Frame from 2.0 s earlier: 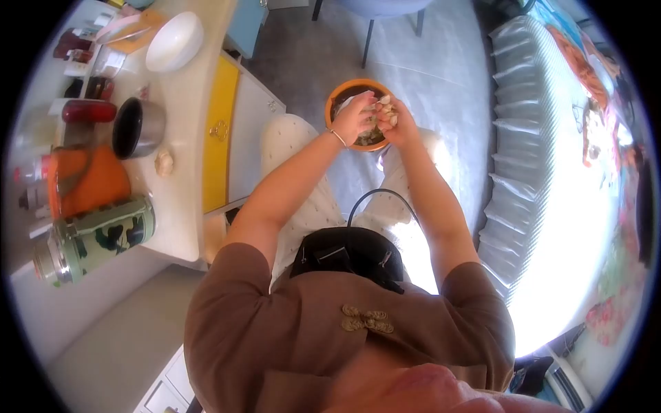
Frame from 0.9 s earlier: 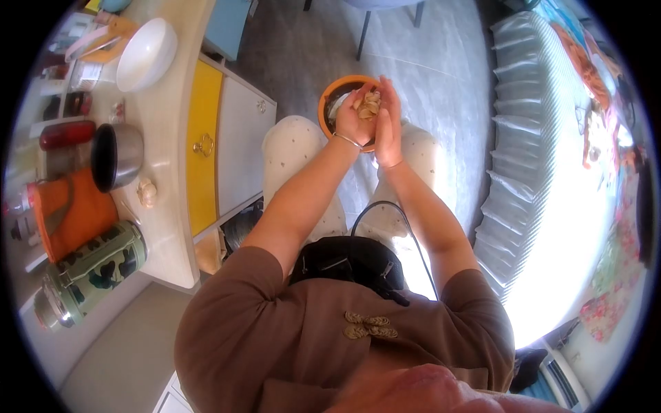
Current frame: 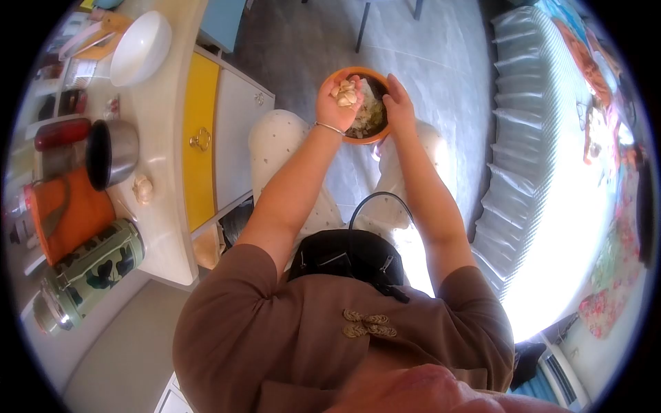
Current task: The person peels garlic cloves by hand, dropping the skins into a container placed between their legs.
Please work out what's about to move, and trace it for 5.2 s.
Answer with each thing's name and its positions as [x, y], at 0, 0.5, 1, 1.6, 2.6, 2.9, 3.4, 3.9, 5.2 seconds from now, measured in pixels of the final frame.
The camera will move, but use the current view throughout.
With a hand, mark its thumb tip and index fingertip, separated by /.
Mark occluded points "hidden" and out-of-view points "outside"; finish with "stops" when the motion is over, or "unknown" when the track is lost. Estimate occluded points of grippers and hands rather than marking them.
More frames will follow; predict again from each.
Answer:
handful of garlic cloves: [346, 94] [349, 95] [352, 107] [349, 106] [356, 113] hidden hidden hidden hidden
single garlic clove: hidden [359, 101] [371, 93] [368, 96] [374, 97] [378, 95] [390, 91] [376, 89] [368, 96]
left hand: [332, 79]/[345, 73] [336, 80]/[352, 76] [353, 83]/[359, 85] [365, 96]/[365, 97] [365, 99]/[365, 100] [366, 101]/[366, 102] [365, 101]/[364, 100] [357, 99]/[353, 100] [365, 98]/[363, 98]
right hand: [386, 89]/[389, 75] [356, 107]/[363, 96] [374, 93]/[373, 86] [373, 97]/[370, 90] [380, 95]/[372, 89] [385, 93]/[379, 86] [397, 90]/[389, 80] [391, 91]/[377, 81] [373, 101]/[369, 86]

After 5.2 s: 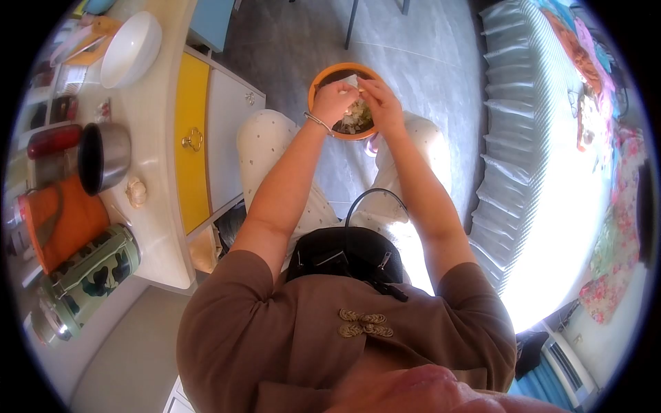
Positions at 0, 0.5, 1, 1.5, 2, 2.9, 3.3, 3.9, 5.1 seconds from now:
single garlic clove: [359, 90] [357, 91] [365, 85] [361, 88] [376, 83] [362, 89] [359, 91] [366, 86] [362, 88]
right hand: [365, 94]/[360, 80] [361, 95]/[357, 85] [374, 86]/[368, 79] [366, 90]/[360, 82] [380, 83]/[374, 77] [363, 94]/[365, 90] [362, 96]/[364, 92] [371, 87]/[371, 84] [364, 94]/[367, 89]

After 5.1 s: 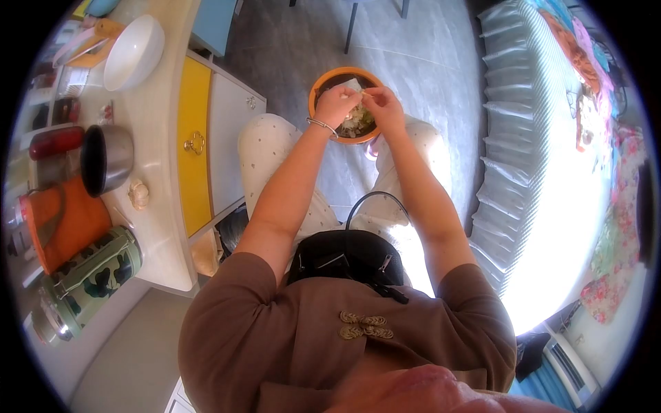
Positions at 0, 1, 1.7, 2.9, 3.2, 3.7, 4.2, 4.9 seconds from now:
right hand: [364, 98]/[367, 93] [370, 94]/[370, 91] [374, 90]/[372, 81] [364, 102]/[358, 94] [359, 101]/[357, 89] [361, 98]/[361, 93] [372, 90]/[365, 86] [375, 90]/[367, 81]

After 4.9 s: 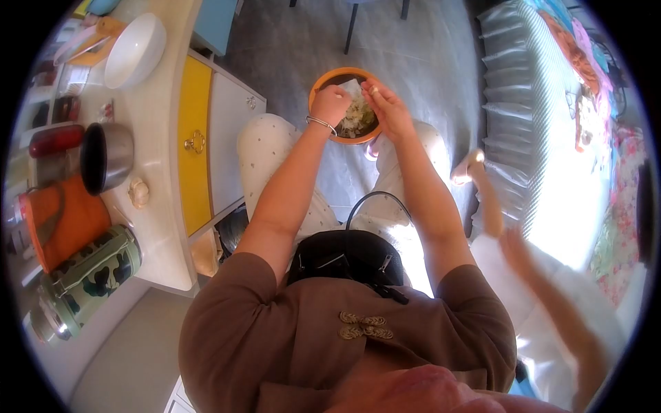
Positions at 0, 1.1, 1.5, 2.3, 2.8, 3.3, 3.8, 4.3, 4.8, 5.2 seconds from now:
single garlic clove: [374, 90] [363, 95] [373, 92] [370, 94] [368, 96] [366, 94] stops
left hand: [349, 95]/[344, 96] [356, 96]/[353, 99] [361, 100]/[358, 103] [364, 108]/[362, 109] [355, 104]/[353, 106] [360, 94]/[358, 97] [361, 95]/[358, 98] [361, 98]/[358, 99] stops
right hand: [376, 89]/[368, 81] [364, 98]/[358, 91] [379, 91]/[371, 81] [369, 93]/[355, 94] [378, 93]/[371, 90] [366, 97]/[365, 91] [363, 99]/[362, 82] [365, 98]/[362, 88] [364, 105]/[360, 93] [363, 105]/[361, 91]

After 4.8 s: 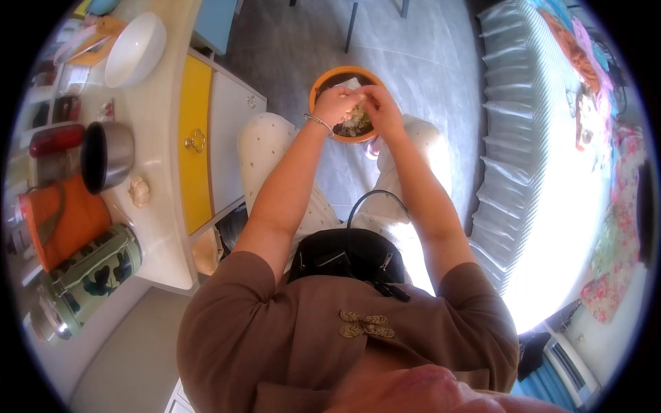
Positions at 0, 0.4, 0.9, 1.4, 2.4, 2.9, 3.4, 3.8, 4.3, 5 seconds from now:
right hand: [363, 103]/[360, 92] [363, 103]/[361, 90] [375, 91]/[370, 79] [369, 96]/[367, 84] [370, 92]/[366, 88] [371, 92]/[368, 89] [362, 97]/[363, 95] [361, 99]/[363, 96] [370, 93]/[362, 85] [371, 92]/[369, 92]

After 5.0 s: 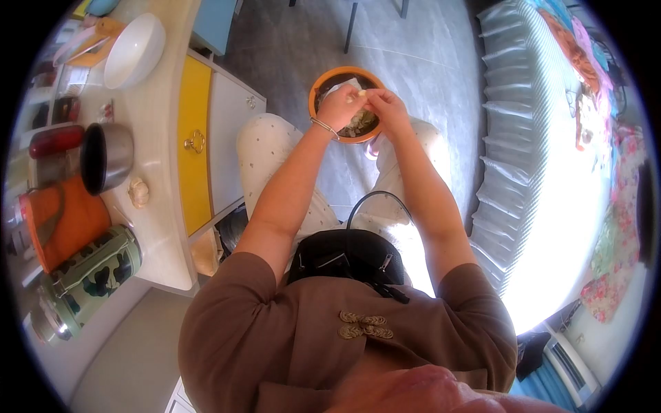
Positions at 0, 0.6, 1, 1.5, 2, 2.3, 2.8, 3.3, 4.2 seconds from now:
left hand: [364, 99]/[356, 97] [359, 98]/[357, 94] [358, 98]/[356, 98] [358, 98]/[355, 100] [359, 96]/[358, 101] [359, 95]/[359, 102] [355, 93]/[363, 98] [357, 90]/[370, 90] [356, 93]/[360, 100]

